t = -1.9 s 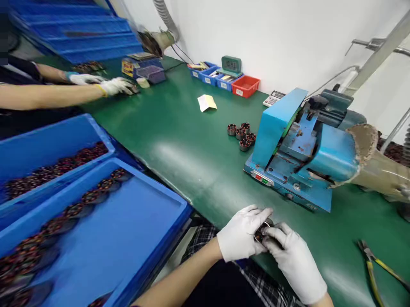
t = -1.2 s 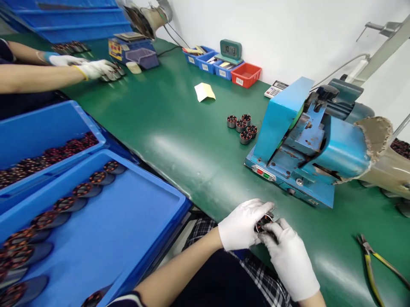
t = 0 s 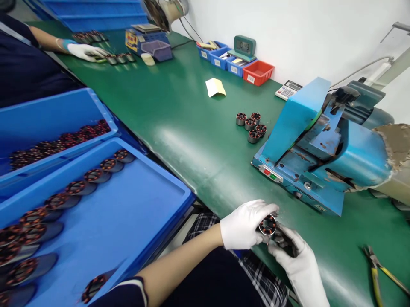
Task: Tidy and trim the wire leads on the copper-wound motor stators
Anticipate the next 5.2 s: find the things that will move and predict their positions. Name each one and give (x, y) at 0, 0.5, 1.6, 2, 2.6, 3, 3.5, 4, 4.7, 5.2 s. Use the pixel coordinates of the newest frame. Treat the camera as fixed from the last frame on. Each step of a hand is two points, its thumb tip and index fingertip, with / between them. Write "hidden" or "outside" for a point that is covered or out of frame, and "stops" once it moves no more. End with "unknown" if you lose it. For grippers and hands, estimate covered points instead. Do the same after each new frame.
left hand: (268, 241)/(279, 211) (277, 249)/(275, 214) (274, 245)/(273, 223) (275, 242)/(273, 221) (277, 247)/(273, 222) (275, 242)/(272, 220) (262, 235)/(268, 229) (266, 241)/(277, 217) (266, 235)/(273, 217) (280, 263)/(288, 206)
right hand: (270, 246)/(274, 229) (290, 231)/(286, 229) (278, 228)/(275, 221) (278, 228)/(276, 231) (293, 237)/(290, 225) (294, 242)/(280, 227) (277, 238)/(272, 235) (291, 231)/(286, 221) (292, 232)/(275, 222) (273, 238)/(269, 216)

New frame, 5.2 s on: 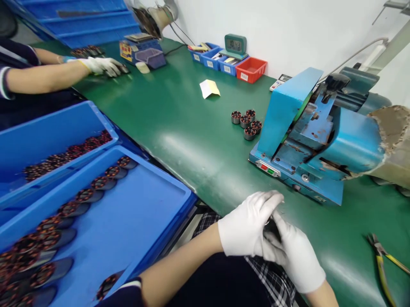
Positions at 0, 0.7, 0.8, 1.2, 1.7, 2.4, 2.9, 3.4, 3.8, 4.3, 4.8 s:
copper-wound motor stator: (269, 223) (269, 219) (269, 221) (269, 218) (268, 221) (270, 224) (264, 218) (274, 220) (277, 230) (274, 230) (270, 228)
left hand: (279, 255)/(284, 199) (271, 227)/(274, 221) (270, 226)/(273, 223) (268, 228)/(273, 229) (266, 229)/(273, 231) (264, 227)/(273, 226) (266, 241)/(271, 211) (279, 241)/(285, 225) (279, 253)/(291, 255) (282, 255)/(294, 244) (268, 231)/(283, 227)
right hand: (273, 231)/(268, 210) (275, 223)/(276, 237) (273, 225)/(275, 239) (294, 225)/(292, 224) (305, 232)/(306, 231) (282, 235)/(275, 228) (281, 224)/(274, 220) (297, 228)/(289, 236) (296, 233)/(288, 237) (292, 236)/(286, 241) (280, 227)/(282, 240)

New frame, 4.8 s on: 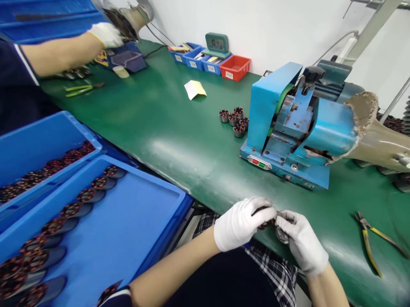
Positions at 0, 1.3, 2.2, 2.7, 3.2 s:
copper-wound motor stator: (265, 217) hidden hidden (261, 217) (348, 203)
yellow-handled cutting pliers: (370, 230) hidden (289, 252) outside outside
left hand: (263, 219)/(276, 214) (269, 225)/(273, 225) (271, 227)/(273, 226) (259, 224)/(262, 225) (327, 242)/(339, 210)

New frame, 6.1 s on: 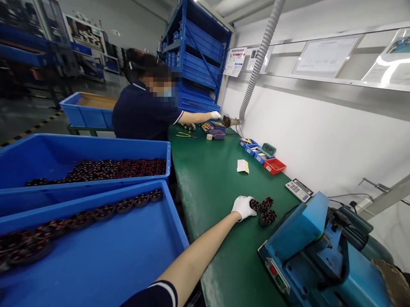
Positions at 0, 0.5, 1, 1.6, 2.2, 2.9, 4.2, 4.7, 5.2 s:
copper-wound motor stator: (254, 205) outside outside outside outside outside outside outside outside
left hand: (255, 207)/(254, 202) outside outside outside outside outside outside outside outside

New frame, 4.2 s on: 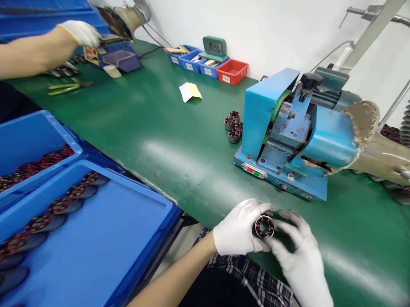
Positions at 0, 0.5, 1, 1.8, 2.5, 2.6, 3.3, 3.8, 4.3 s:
copper-wound motor stator: (264, 227) (264, 228) (278, 238) (278, 229) (279, 233) (278, 233) (278, 243) (283, 244) (284, 250)
left hand: (269, 247)/(274, 210) (270, 254)/(271, 213) (292, 270)/(297, 218) (274, 238)/(280, 237) (273, 239)/(280, 239) (274, 240)/(280, 238) (288, 261)/(287, 239) (289, 273)/(303, 285) (286, 266)/(301, 251)
right hand: (274, 233)/(276, 226) (288, 235)/(287, 238) (273, 230)/(274, 228) (294, 233)/(292, 231) (289, 244)/(285, 238) (287, 244)/(280, 239) (304, 248)/(290, 248) (306, 250)/(295, 253) (297, 246)/(293, 255)

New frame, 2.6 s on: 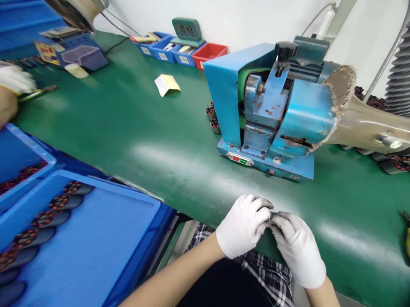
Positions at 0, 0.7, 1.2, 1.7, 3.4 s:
copper-wound motor stator: (267, 215) (264, 224) (267, 224) (267, 231) hidden
left hand: (264, 223)/(269, 220) (274, 240)/(274, 219) (271, 251)/(284, 261) (270, 245)/(283, 229) (265, 226)/(270, 225)
right hand: (276, 224)/(269, 221) (289, 226)/(276, 228) (290, 227)/(281, 231) (280, 225)/(279, 234) unknown

